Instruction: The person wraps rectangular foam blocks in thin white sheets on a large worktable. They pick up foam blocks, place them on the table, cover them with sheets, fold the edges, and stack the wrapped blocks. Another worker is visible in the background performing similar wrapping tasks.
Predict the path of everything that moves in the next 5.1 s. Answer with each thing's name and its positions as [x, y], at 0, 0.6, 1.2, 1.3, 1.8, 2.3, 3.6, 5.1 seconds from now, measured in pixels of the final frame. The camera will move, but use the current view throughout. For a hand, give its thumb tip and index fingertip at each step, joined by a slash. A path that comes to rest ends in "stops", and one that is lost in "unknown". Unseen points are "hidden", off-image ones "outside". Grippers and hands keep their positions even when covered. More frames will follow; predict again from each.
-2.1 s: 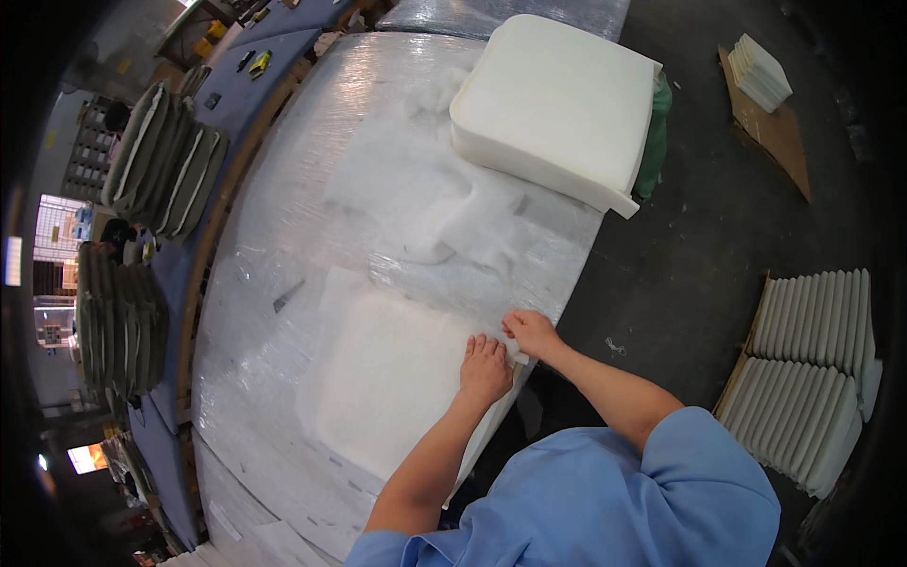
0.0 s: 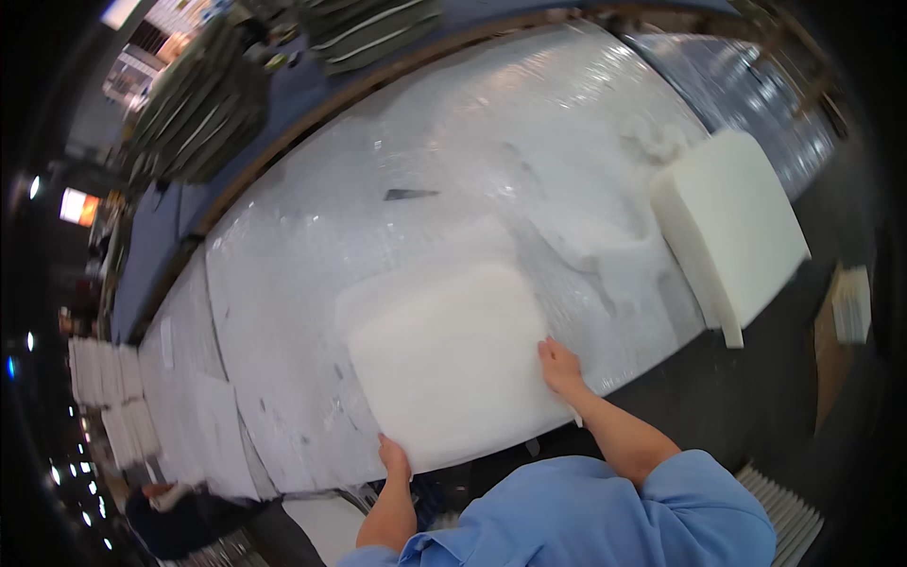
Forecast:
foam block wrapped in white batting: [453, 363] [447, 361] [446, 367] [440, 370] [448, 399] [459, 383] [464, 439] [464, 442]
left hand: [372, 431]/[390, 438] [356, 360]/[363, 367] [343, 343]/[348, 349] [334, 355]/[344, 357] [291, 426]/[302, 413] [320, 438]/[330, 420] [368, 489]/[378, 473] [511, 464]/[481, 445]
right hand: [535, 341]/[540, 338] [523, 278]/[529, 297] [534, 275]/[534, 288] [533, 279]/[527, 289] [575, 295]/[549, 288] [594, 302]/[588, 276] [437, 418]/[452, 396] [493, 400]/[509, 358]

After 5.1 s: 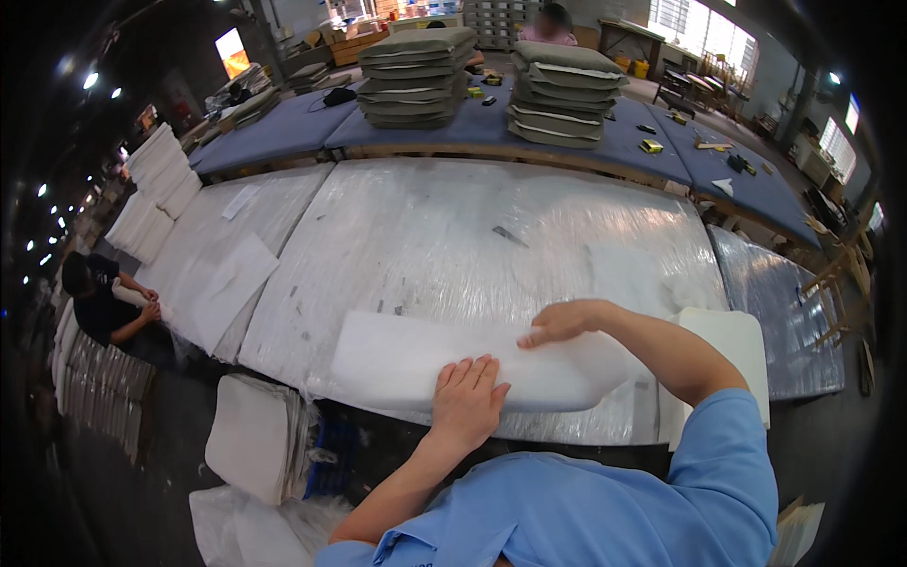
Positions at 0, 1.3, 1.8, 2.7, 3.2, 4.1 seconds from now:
foam block wrapped in white batting: [479, 366] [471, 403] [477, 406] [358, 383] [481, 404] [484, 397]
left hand: [507, 386]/[498, 362] [503, 393]/[494, 387] [501, 397]/[492, 390] [499, 404]/[493, 393] [498, 395]/[491, 383] [483, 408]/[474, 388]
right hand: [523, 341]/[538, 339] [393, 395]/[398, 396] [452, 344]/[442, 354] [629, 347]/[600, 368] [451, 376]/[463, 393] [455, 381]/[460, 387]

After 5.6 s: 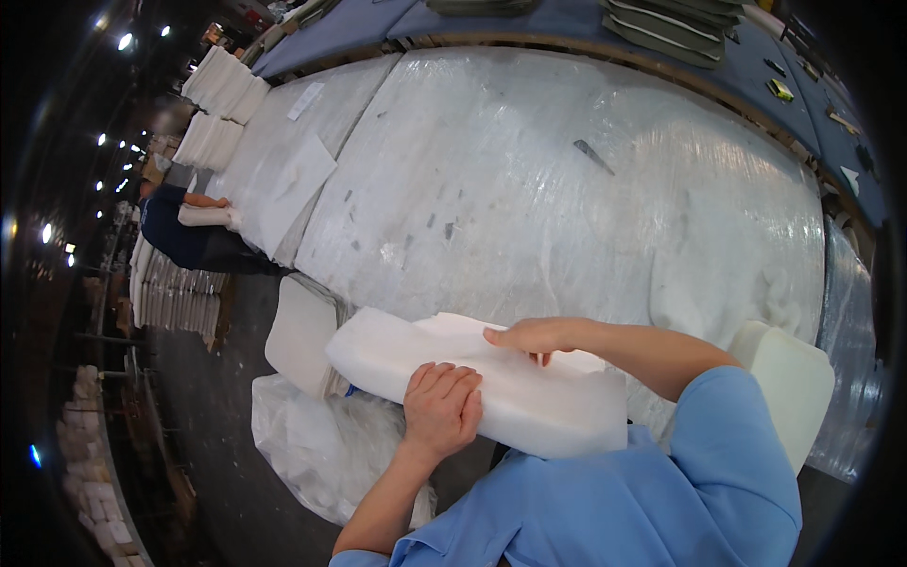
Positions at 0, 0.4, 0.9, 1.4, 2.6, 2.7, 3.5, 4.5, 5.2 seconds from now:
foam block wrapped in white batting: [485, 380] [486, 381] [485, 374] [492, 372] [478, 374] [477, 373] [465, 369] [458, 384] [451, 388]
left hand: [475, 392]/[478, 378] [477, 390]/[480, 374] [543, 423]/[547, 400] [543, 418]/[549, 396] [558, 417]/[563, 401] [558, 416]/[563, 400] [572, 410]/[574, 394] [406, 381]/[408, 371] [401, 378]/[400, 365]
right hand: [482, 340]/[502, 356] [513, 374]/[526, 372] [515, 370]/[526, 359] [549, 389]/[569, 385] [544, 346]/[546, 341] [542, 343]/[540, 337] [409, 316]/[426, 309] [413, 353]/[436, 354] [377, 342]/[385, 338]

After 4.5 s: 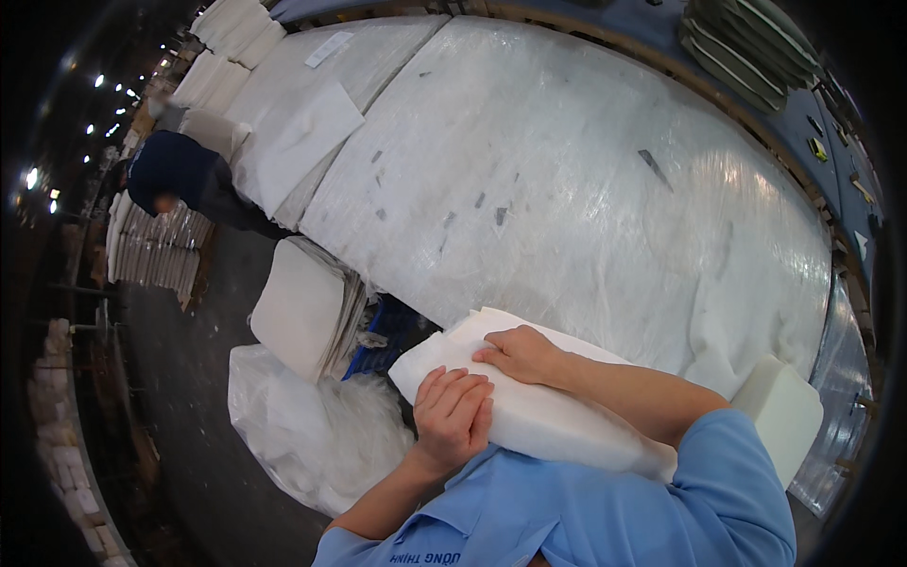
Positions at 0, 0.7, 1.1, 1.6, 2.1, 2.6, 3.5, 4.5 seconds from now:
foam block wrapped in white batting: [536, 400] [536, 407] [536, 400] [535, 402] [552, 395] [562, 396] [590, 402] [597, 409]
small white batting scrap: hidden hidden hidden hidden [518, 293] [602, 305] [733, 325] [693, 392]
left hand: [487, 398]/[490, 387] [487, 398]/[485, 381] [477, 401]/[476, 386] [460, 393]/[459, 376] [466, 396]/[465, 376] [463, 394]/[461, 375] [534, 415]/[533, 390] [597, 392]/[599, 370]
right hand: [475, 357]/[494, 358] [437, 344]/[444, 338] [449, 357]/[457, 341] [434, 333]/[440, 342] [507, 296]/[513, 286] [547, 362]/[553, 349] [731, 316]/[732, 319] [688, 398]/[695, 387]

